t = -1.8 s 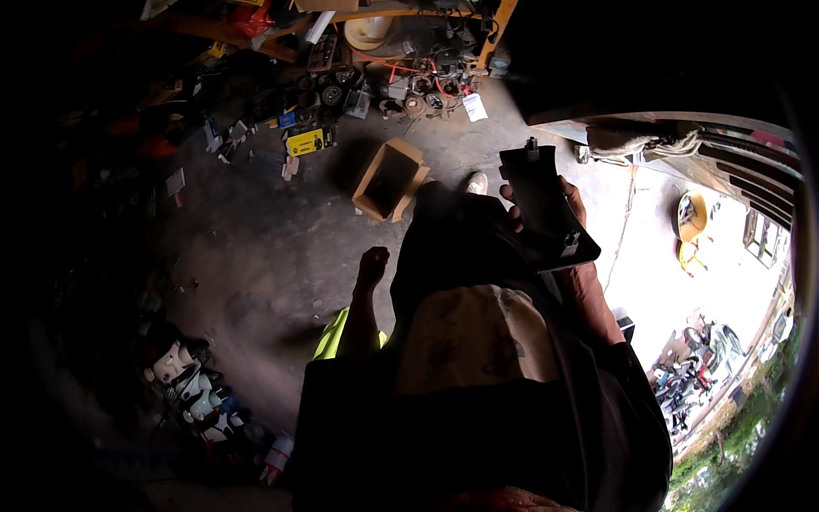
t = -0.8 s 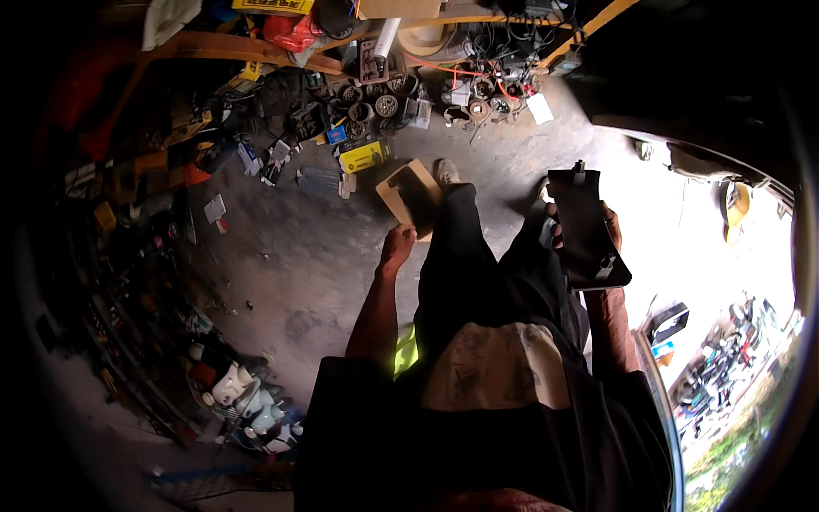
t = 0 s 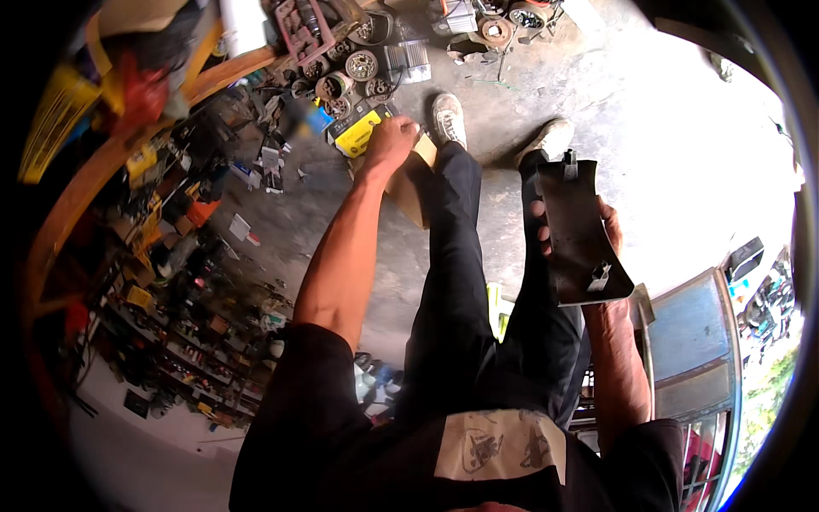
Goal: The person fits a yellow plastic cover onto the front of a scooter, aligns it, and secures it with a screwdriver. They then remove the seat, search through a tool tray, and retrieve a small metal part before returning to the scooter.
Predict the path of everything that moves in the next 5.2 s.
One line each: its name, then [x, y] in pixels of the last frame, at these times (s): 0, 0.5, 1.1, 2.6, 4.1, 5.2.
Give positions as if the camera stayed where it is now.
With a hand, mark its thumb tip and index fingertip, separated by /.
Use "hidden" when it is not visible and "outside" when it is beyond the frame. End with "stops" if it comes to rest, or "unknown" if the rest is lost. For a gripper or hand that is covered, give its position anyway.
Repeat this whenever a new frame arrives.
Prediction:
curved dark plastic cover with metal clips: [578, 233] [496, 171] [486, 154] [494, 140] [494, 137] [578, 191]
finned silver electric motor: [407, 61] [417, 64] [422, 85] stops
left hand: [416, 125]/[411, 125] [415, 58]/[403, 39] [414, 83]/[413, 67] [407, 50]/[398, 43] [404, 45]/[401, 42] [524, 108]/[524, 109]
right hand: [599, 195]/[548, 183] [510, 150]/[478, 143] [500, 132]/[470, 129] [509, 119]/[478, 118] [509, 115]/[478, 114] [615, 187]/[567, 154]

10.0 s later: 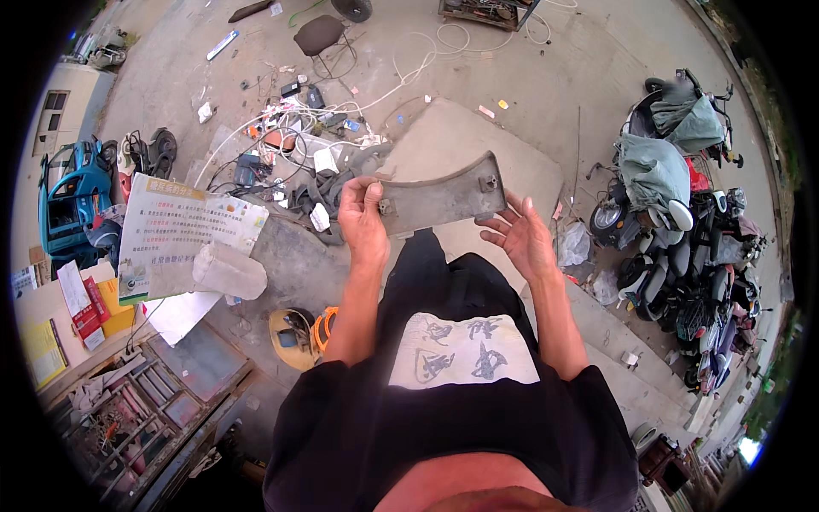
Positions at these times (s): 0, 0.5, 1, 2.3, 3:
curved dark plastic cover with metal clips: [438, 201] [443, 113] [459, 51] outside outside
left hand: [376, 186]/[373, 182] [395, 90]/[392, 91] [418, 40]/[416, 42] outside outside
right hand: [525, 198]/[496, 190] [492, 103]/[479, 102] [496, 39]/[487, 35] outside outside

